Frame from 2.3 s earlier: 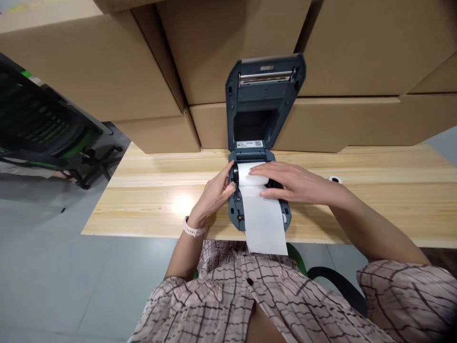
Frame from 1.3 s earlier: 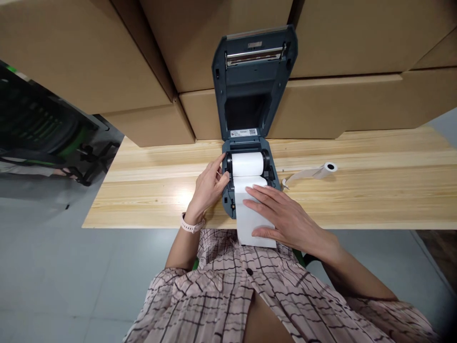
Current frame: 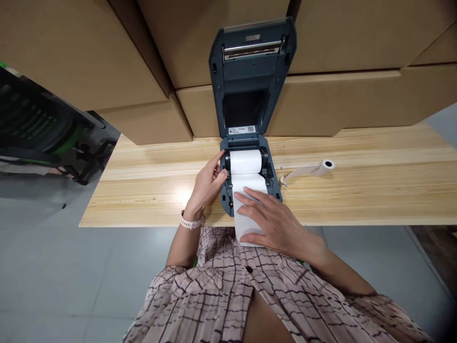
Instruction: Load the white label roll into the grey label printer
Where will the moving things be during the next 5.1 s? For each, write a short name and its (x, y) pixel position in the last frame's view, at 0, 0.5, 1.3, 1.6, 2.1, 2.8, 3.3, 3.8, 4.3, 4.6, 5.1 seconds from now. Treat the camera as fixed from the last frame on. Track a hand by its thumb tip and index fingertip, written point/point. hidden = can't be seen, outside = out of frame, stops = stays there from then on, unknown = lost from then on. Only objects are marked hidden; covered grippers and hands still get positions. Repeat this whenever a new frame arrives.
grey label printer lid: (248, 76) (248, 76) (252, 169) (250, 173) (249, 173) (250, 174) (250, 174) (252, 165) (249, 87) (248, 80) (249, 79)
left hand: (224, 170)/(224, 151) (242, 195)/(221, 160) (233, 214)/(210, 175) (224, 193)/(208, 165) (233, 190)/(220, 166) (251, 233)/(243, 242) (223, 209)/(214, 186) (219, 205)/(217, 176) (229, 168)/(219, 152) (231, 169)/(223, 153) (225, 173)/(225, 154)
right hand: (238, 238)/(236, 214) (296, 138)/(288, 112) (284, 192)/(267, 175) (274, 199)/(263, 189) (274, 203)/(263, 192) (274, 202)/(259, 191) (266, 200)/(261, 183) unknown

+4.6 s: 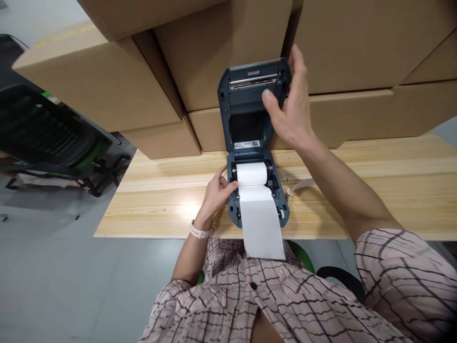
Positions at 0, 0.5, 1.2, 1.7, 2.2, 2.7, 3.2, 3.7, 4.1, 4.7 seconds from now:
large white label roll: (251, 173) (250, 175) (312, 140) (285, 153) stops
small white paper roll: (333, 179) (333, 179) (333, 179) (333, 179) (333, 179) (315, 177) (285, 182) (251, 188) stops
right hand: (266, 94)/(284, 52) (244, 185)/(232, 157) (301, 156)/(299, 105) (278, 162)/(278, 131) (341, 164)/(337, 146) (309, 182)/(305, 176) (353, 224)/(306, 207) (246, 192)/(240, 185) (247, 190)/(239, 180) (249, 189)/(244, 183)

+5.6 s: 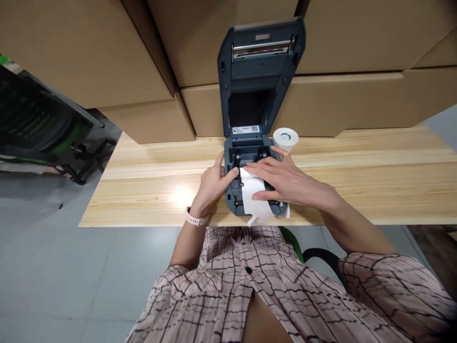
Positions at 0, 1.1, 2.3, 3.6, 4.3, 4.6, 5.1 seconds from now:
grey label printer lid: (257, 76) (264, 96) (253, 169) hidden (256, 76) stops
small white paper roll: (250, 173) (252, 174) (252, 174) (252, 174) (253, 174) (329, 169) (310, 166)
left hand: (238, 168)/(230, 153) (255, 232)/(263, 224) (248, 219)/(257, 221) (239, 169)/(226, 149) (232, 170)/(226, 149) (229, 171)/(223, 146) (230, 172)/(220, 143)
right hand: (249, 194)/(239, 170) (342, 68)/(285, 76) (275, 194)/(257, 183) unknown

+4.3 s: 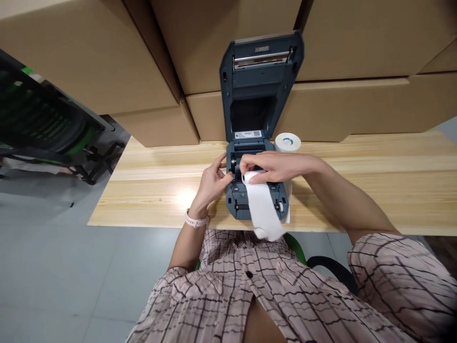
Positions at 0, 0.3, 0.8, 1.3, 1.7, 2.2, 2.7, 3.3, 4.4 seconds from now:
large white label roll: (287, 147) (287, 147) (287, 147) (268, 157) (251, 165) (250, 169) (252, 165) stops
small white paper roll: (254, 178) (330, 175) (313, 171) stops
left hand: (234, 174)/(229, 153) (231, 175)/(226, 150) (231, 175)/(223, 147) (232, 176)/(221, 147) (232, 176)/(221, 147) (231, 176)/(223, 148) (232, 174)/(224, 149) (233, 173)/(225, 151) (228, 178)/(222, 160)
right hand: (251, 182)/(247, 176) (327, 180)/(316, 164) (315, 163)/(306, 135) unknown

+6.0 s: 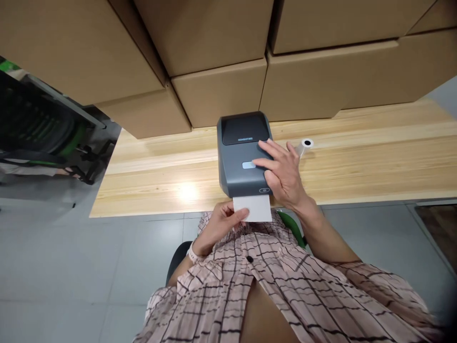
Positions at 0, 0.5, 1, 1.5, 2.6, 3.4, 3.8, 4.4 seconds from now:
grey label printer lid: (246, 154) (246, 154) (244, 108) (242, 61) stops
large white label roll: (243, 146) (243, 146) (243, 146) (243, 146) (304, 115) (280, 128) stops
small white paper roll: (306, 146) (306, 146) (306, 146) (306, 146) (306, 146) (306, 146) (346, 165) (240, 158)
left hand: (250, 209)/(244, 221) (231, 196)/(216, 171) (208, 166)/(212, 141) (228, 155)/(219, 138) (224, 159)/(224, 140) (223, 159)/(225, 141) (225, 158)/(225, 141) (226, 157)/(222, 140)
right hand: (266, 172)/(250, 163) (272, 179)/(263, 155) unknown

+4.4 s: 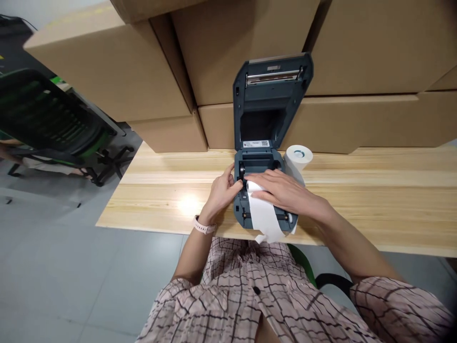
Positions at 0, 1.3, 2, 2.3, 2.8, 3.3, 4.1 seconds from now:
grey label printer lid: (268, 101) (268, 101) (268, 101) (268, 101) (269, 182) (265, 184) (266, 186)
left hand: (241, 181)/(238, 164) (246, 179)/(239, 163) (267, 219)/(277, 204) (271, 247)/(281, 222) (232, 225)/(238, 196) (242, 220)/(249, 202) (269, 237)/(266, 251)
right hand: (252, 193)/(243, 181) (264, 223)/(256, 211) (281, 225)/(268, 216) (340, 59)/(311, 61) (301, 205)/(280, 174) (285, 211)/(271, 189) (277, 206)/(264, 196)

